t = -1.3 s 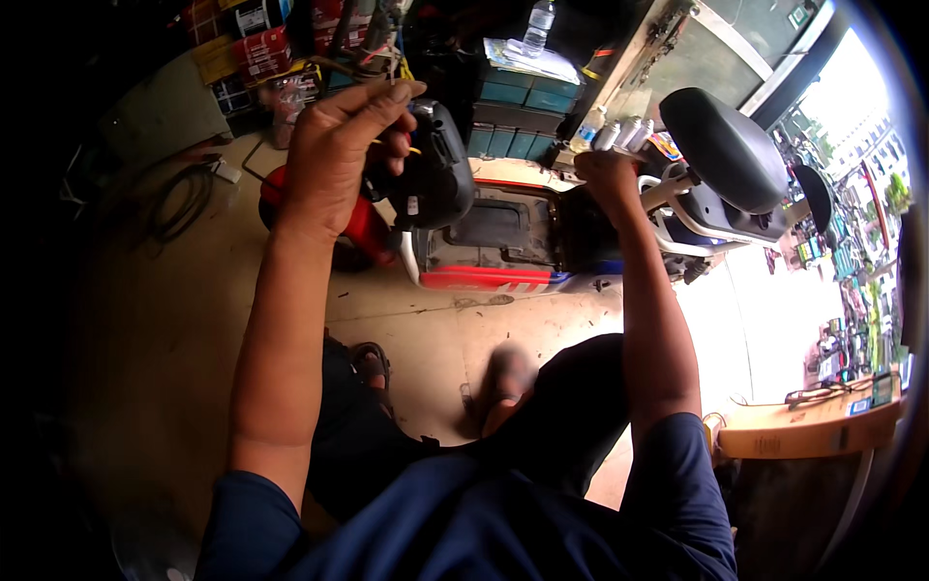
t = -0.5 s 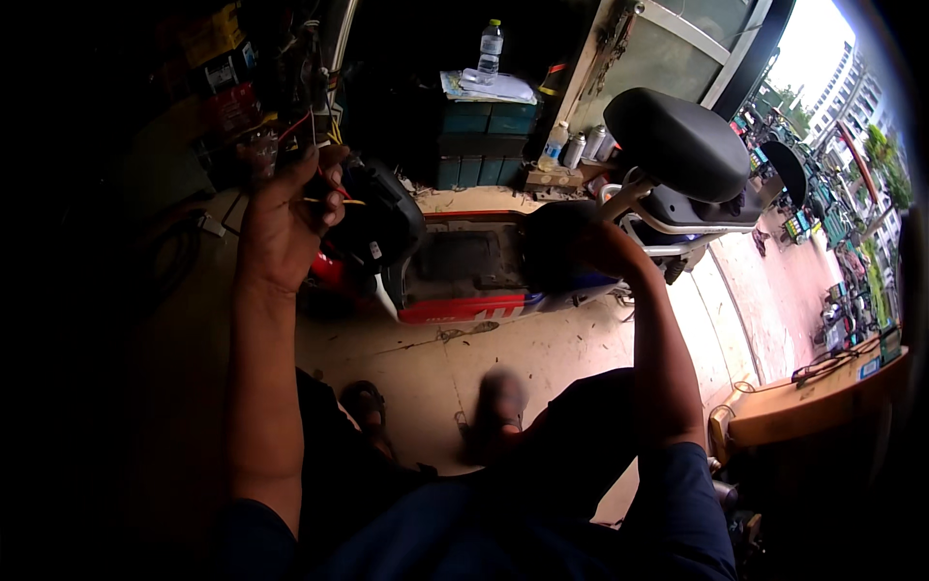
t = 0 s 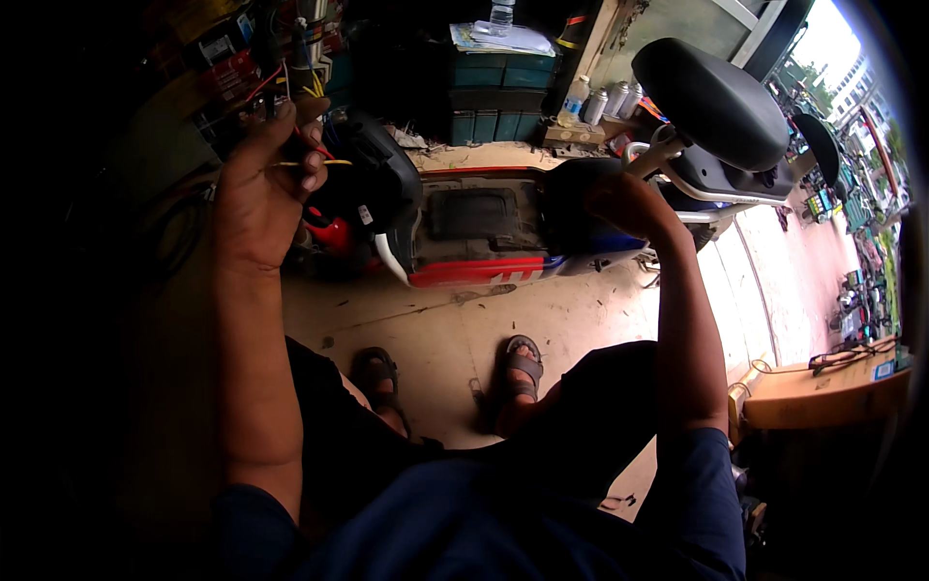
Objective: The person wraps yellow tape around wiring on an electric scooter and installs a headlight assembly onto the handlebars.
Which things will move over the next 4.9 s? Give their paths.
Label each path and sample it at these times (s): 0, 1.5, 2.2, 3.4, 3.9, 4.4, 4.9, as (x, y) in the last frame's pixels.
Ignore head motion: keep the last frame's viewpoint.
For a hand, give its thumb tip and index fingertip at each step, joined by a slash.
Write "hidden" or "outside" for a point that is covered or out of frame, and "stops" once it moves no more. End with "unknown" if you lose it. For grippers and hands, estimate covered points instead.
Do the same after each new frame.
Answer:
yellow tape roll: hidden (591, 498) (696, 251) (373, 100) (356, 97) (364, 102) (368, 106)
black headlight assembly: (370, 177) (306, 126) (388, 169) (358, 187) (358, 193) (360, 190) (348, 191)
bundle of colored wires: (300, 87) hidden (334, 73) (326, 82) (331, 73) (334, 80) (325, 82)
left hand: (283, 107)/(322, 105) (229, 100)/(258, 88) (323, 87)/(344, 83) (318, 111)/(349, 108) (336, 108)/(346, 101) (333, 113)/(347, 112) (331, 128)/(341, 123)
right hand: (596, 207)/(592, 206) (582, 497)/(586, 502) (690, 269)/(675, 260) (383, 142)/(383, 119) (387, 128)/(365, 107) (408, 123)/(390, 98) (402, 128)/(367, 72)

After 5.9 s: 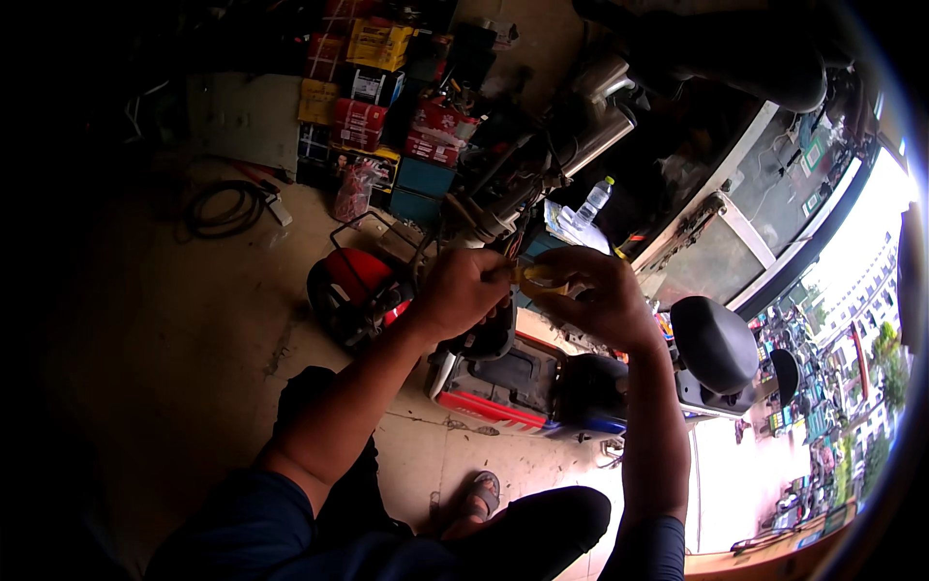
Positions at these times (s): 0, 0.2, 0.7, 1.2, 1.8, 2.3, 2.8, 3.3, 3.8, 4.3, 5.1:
yellow tape roll: (543, 280) (548, 280) (540, 276) (544, 285) (543, 283) (530, 296) (539, 323) (549, 362) (510, 381) stops
black headlight assembly: (483, 328) (479, 323) (477, 321) (483, 327) (483, 328) (485, 326) (491, 351) (489, 336) (498, 326) (479, 320) (485, 296)
bundle of colored wires: (515, 244) (513, 245) (514, 244) (522, 244) (519, 243) (520, 248) (532, 261) (520, 244) (522, 253) (490, 244) (518, 248)
left hand: (507, 277)/(515, 281) (514, 276)/(514, 287) (517, 284)/(509, 281) (518, 276)/(518, 286) (522, 279)/(523, 279) (520, 276)/(513, 278) (526, 279)/(526, 284) (533, 271)/(535, 274) (518, 266)/(532, 274) (474, 283)/(481, 253) (481, 330)/(498, 284)
right hand: (543, 303)/(543, 265) (551, 299)/(553, 270) (550, 295)/(562, 285) (545, 305)/(546, 277) (551, 298)/(565, 288) (519, 315)/(520, 282) (523, 361)/(512, 338) (534, 372)/(542, 362) (536, 322)/(542, 311) (538, 317)/(543, 290) (551, 259)/(544, 254)

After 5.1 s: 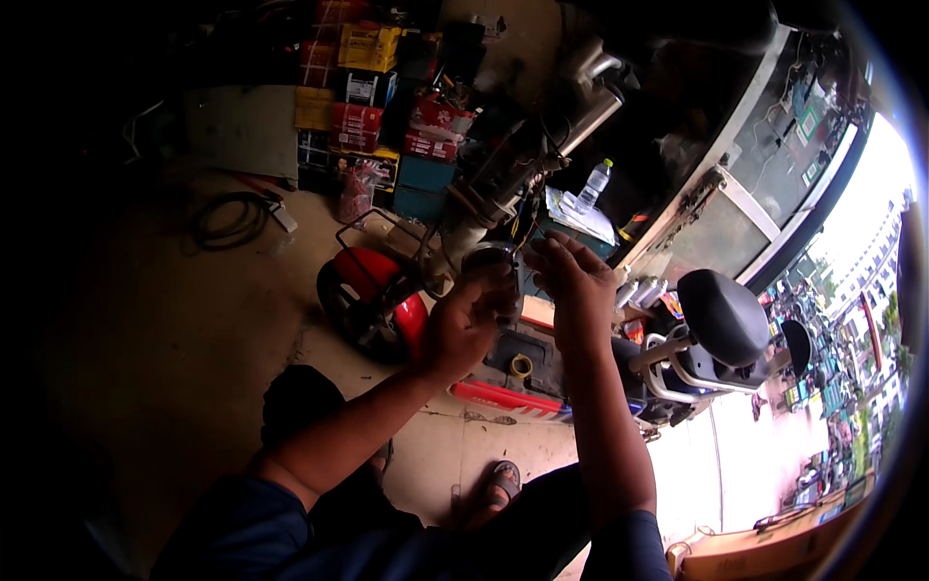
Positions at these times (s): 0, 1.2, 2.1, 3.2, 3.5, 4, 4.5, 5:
black headlight assembly: (493, 282) (509, 304) (511, 324) (512, 319) (504, 321) stops
left hand: (491, 316)/(506, 269) (508, 277)/(511, 269) (509, 260)/(511, 248) (515, 264)/(510, 253) (516, 264)/(510, 247) (512, 262)/(512, 238) (509, 269)/(506, 260) (513, 278)/(513, 275)
right hand: (555, 240)/(548, 236) (556, 255)/(547, 250) (560, 248)/(547, 242) (537, 267)/(546, 250) (516, 282)/(527, 264) (526, 280)/(531, 269) (521, 289)/(519, 273) (528, 250)/(534, 233)

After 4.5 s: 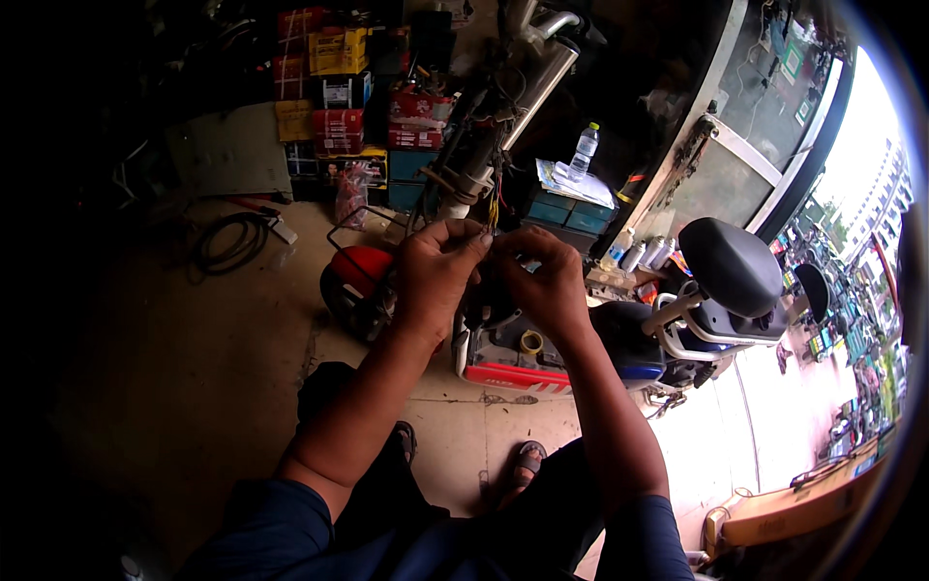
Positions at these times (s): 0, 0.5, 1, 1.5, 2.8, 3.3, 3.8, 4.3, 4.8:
black headlight assembly: (491, 293) (489, 298) (507, 298) (506, 278) (516, 286) (514, 287) (511, 284) (502, 279) (509, 288)
bundle of colored wires: (493, 211) (486, 202) (509, 200) (517, 192) (524, 194) (522, 196) (521, 200) (504, 190) (506, 197)
left hand: (488, 240)/(484, 232) (491, 249)/(491, 246) (512, 236)/(507, 233) (509, 222)/(511, 214) (524, 224)/(531, 215) (522, 225)/(529, 214) (519, 226)/(524, 215) (499, 225)/(506, 212) (497, 225)/(502, 216)
right hand: (504, 259)/(499, 244) (501, 217)/(506, 200) (532, 232)/(533, 222) (542, 237)/(533, 219) (550, 232)/(541, 216) (554, 230)/(548, 212) (552, 219)/(545, 223) (526, 229)/(525, 241) (518, 253)/(520, 229)

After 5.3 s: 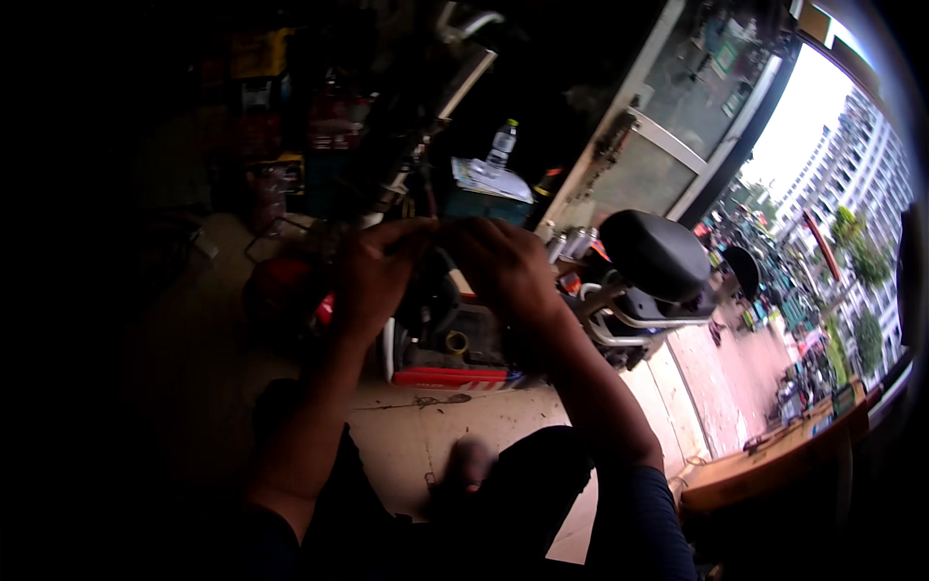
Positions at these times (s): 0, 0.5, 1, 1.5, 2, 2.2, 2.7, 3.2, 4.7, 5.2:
yellow tape roll: (457, 343) (457, 343) (457, 343) (457, 343) (457, 343) (452, 341) (480, 295) (440, 244) (421, 245) (427, 243)
black headlight assembly: (427, 299) (421, 297) (419, 300) (404, 287) (418, 303) (418, 302) (420, 295) (409, 296) (412, 304) (413, 303)
bundle of colored wires: (427, 203) (424, 202) (426, 210) (416, 212) stops
left hand: (425, 235)/(429, 222) (422, 237)/(429, 224) (428, 241)/(438, 233) (410, 224)/(416, 233) (410, 232)/(416, 238) (406, 233)/(417, 235) (407, 237)/(422, 229) (403, 244)/(413, 239) (404, 243)/(412, 241) (397, 243)/(411, 245)
right hand: (455, 250)/(443, 234) (457, 238)/(451, 229) (444, 233)/(438, 248) (410, 258)/(410, 260) (468, 332)/(470, 327) (451, 353)/(452, 342) (477, 302)/(482, 305) (458, 256)/(452, 231) (444, 257)/(427, 229) (441, 247)/(435, 231)

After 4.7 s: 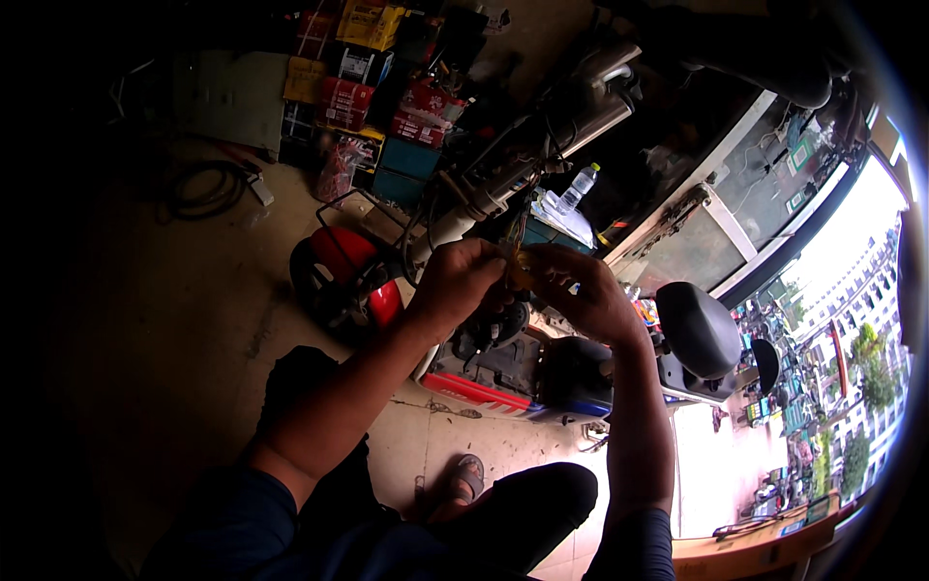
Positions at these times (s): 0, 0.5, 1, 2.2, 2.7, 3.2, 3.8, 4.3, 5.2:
yellow tape roll: (523, 269) (524, 268) (530, 266) (531, 274) (539, 269) (537, 264) (545, 279) (550, 275) hidden
left hand: (502, 262)/(508, 262) (496, 259)/(505, 265) (504, 264)/(505, 259) (517, 266)/(525, 272) (508, 267)/(515, 265) (511, 260)/(511, 265) (519, 264)/(522, 269) (518, 259)/(522, 266) (525, 247)/(527, 256)
right hand: (538, 286)/(527, 256) (536, 276)/(531, 258) (535, 275)/(533, 258) (535, 284)/(536, 265) (551, 270)/(546, 255) (552, 267)/(543, 250) (546, 297)/(551, 262) (546, 290)/(547, 260) (509, 386)/(492, 357)

